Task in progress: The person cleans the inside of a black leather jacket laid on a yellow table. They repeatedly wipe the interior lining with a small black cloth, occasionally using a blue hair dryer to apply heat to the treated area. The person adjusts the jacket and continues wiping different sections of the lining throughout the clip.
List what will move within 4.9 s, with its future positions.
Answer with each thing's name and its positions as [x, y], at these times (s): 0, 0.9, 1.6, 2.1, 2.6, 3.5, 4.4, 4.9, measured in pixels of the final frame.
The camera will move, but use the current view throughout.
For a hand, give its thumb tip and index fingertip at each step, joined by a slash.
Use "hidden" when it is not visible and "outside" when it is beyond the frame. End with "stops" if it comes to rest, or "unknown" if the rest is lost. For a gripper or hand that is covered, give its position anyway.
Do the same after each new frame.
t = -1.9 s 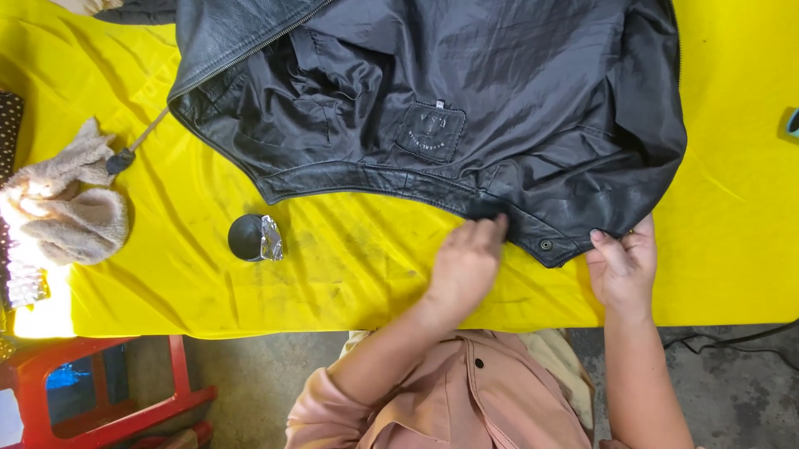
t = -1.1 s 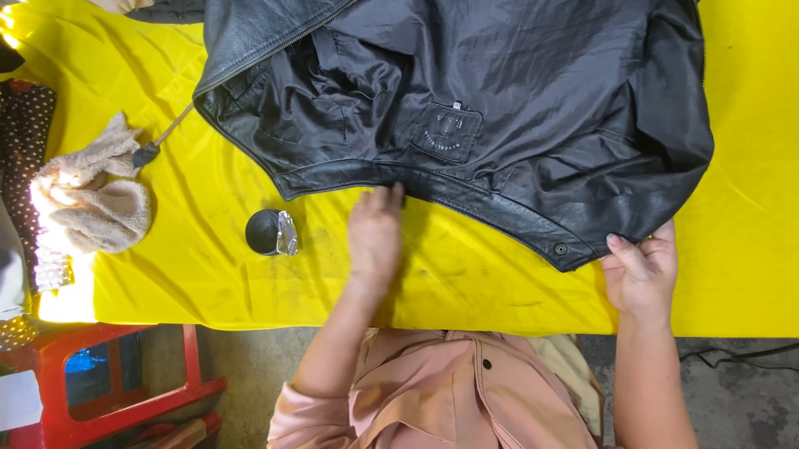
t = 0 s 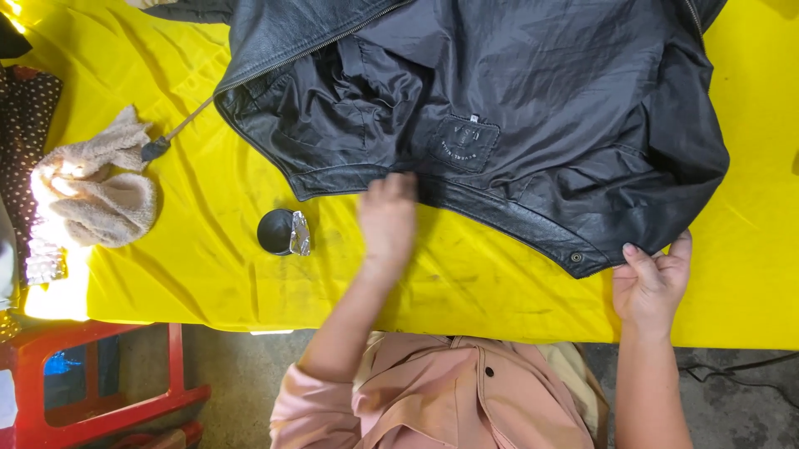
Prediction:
black leather jacket: [474, 110] [458, 107] [463, 110] [477, 106] [481, 103] [478, 101] [458, 107] [460, 97]
small black wiping pad: [402, 178] [354, 187] [432, 203] hidden hidden [526, 228] [441, 229] [372, 260]
left hand: [402, 197]/[409, 178] [360, 204]/[368, 178] [436, 217]/[435, 212] [588, 285]/[584, 276] [593, 279]/[605, 272] [527, 260]/[539, 237] [436, 247]/[446, 221] [363, 266]/[372, 256]
right hand: [625, 250]/[664, 214] [626, 255]/[686, 220] [630, 252]/[701, 230] [635, 247]/[707, 232] [635, 244]/[699, 231] [632, 246]/[699, 227] [633, 250]/[695, 224] [639, 241]/[637, 202]

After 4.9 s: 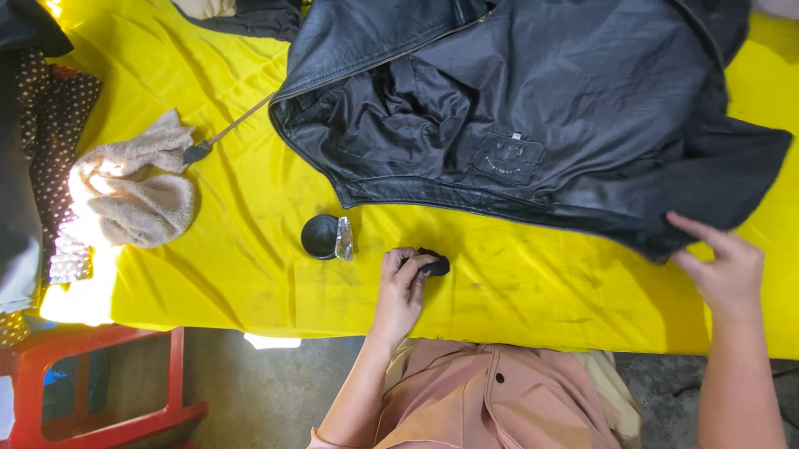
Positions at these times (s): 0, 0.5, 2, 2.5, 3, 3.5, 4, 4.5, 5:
black leather jacket: [518, 115] [527, 78] [522, 113] stops
small black wiping pad: [433, 263] [428, 207] [413, 273] stops
blue hair dryer: outside outside outside outside [778, 267] [755, 266] [745, 247] [642, 198] [515, 175]
left hand: [424, 270]/[434, 259] [417, 211]/[423, 199] [400, 272]/[412, 263] stops
right hand: [680, 252]/[678, 216] [694, 139]/[697, 153] unknown

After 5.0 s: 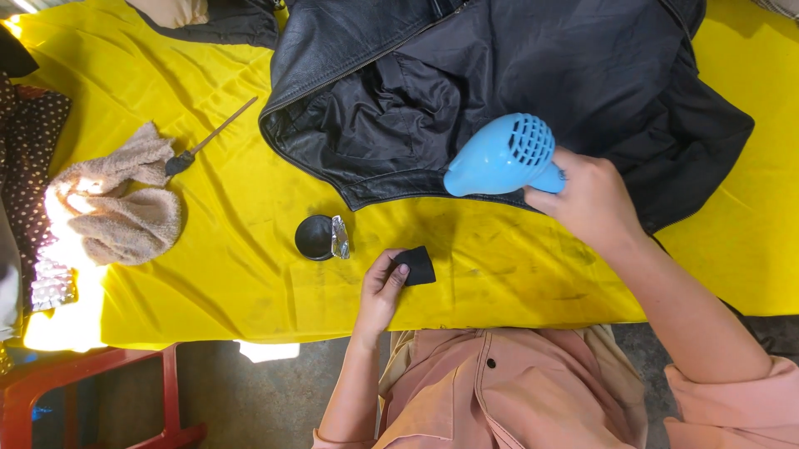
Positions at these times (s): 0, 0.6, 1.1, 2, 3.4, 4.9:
blue hair dryer: [506, 157] [418, 166] [411, 169] [415, 174] [655, 214] [572, 169]
right hand: [523, 189]/[541, 176] [437, 197]/[454, 176] [435, 195]/[450, 177] [432, 201]/[447, 184] [661, 252]/[693, 272] [578, 203]/[606, 210]

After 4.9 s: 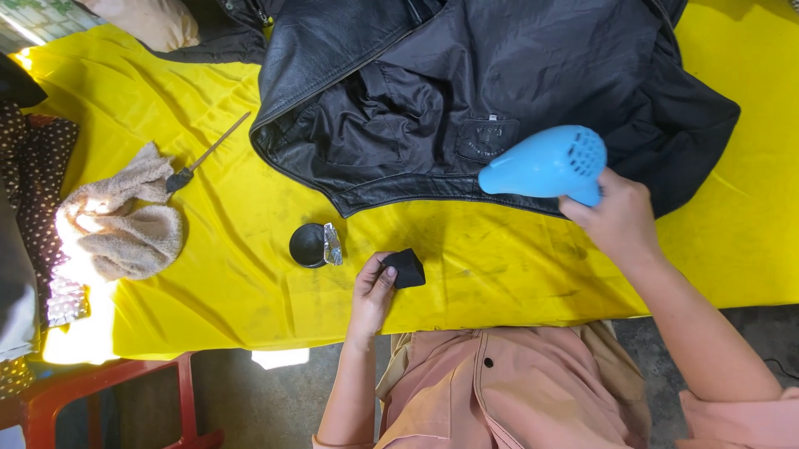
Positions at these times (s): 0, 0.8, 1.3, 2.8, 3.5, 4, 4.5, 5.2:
blue hair dryer: [552, 165] [413, 178] [409, 186] [648, 200] [685, 207] [518, 161] [478, 163] [415, 170]
right hand: [560, 198]/[588, 203] [429, 208]/[444, 184] [426, 211]/[441, 191] [652, 239]/[685, 257] [684, 247]/[713, 261] [524, 195]/[550, 186] [493, 193]/[510, 174] [437, 200]/[452, 182]

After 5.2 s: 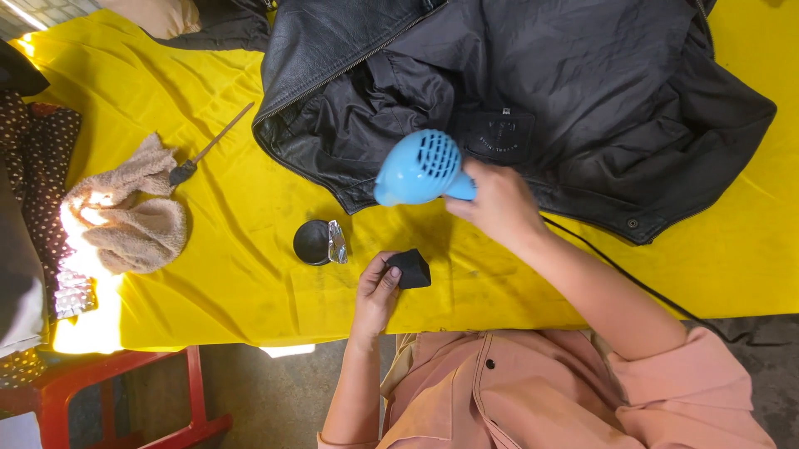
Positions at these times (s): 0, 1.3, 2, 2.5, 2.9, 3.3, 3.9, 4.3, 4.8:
black leather jacket: [503, 97] [503, 97] [503, 97] [507, 88] [499, 86] [492, 87] [496, 85] [504, 84] [521, 68]
small black wiping pad: [408, 269] [405, 265] [397, 252] [418, 225] stops
blue hair dryer: [421, 168] hidden outside stops
left hand: [396, 270]/[405, 260] [391, 267]/[400, 256] [396, 252]/[399, 240] [426, 170]/[428, 147] [434, 175]/[432, 140] [410, 160]/[415, 146] [420, 149]/[421, 139] [448, 163]/[435, 135] [659, 83]/[663, 52]

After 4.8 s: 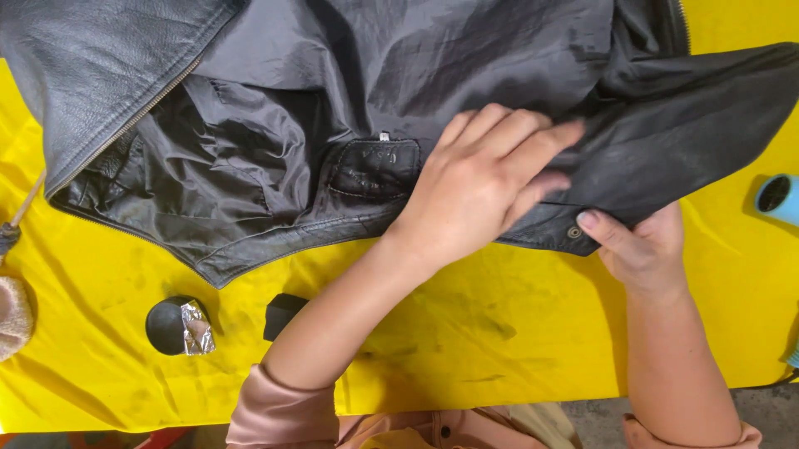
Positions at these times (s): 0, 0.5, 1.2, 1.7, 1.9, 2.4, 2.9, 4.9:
black leather jacket: [390, 112] [395, 114] [390, 110] [388, 110] [387, 109] [384, 110] [372, 118] outside
left hand: [565, 180]/[569, 132] [537, 147]/[535, 154] [556, 145]/[555, 161] [566, 145]/[530, 178] [517, 131]/[514, 177] [520, 153]/[510, 187] [518, 203]/[492, 240] outside
right hand: [584, 218]/[615, 142] [569, 221]/[581, 167] [565, 217]/[573, 165] [553, 233]/[570, 168] [551, 236]/[569, 169] [548, 234]/[562, 167] [589, 250]/[590, 203] outside

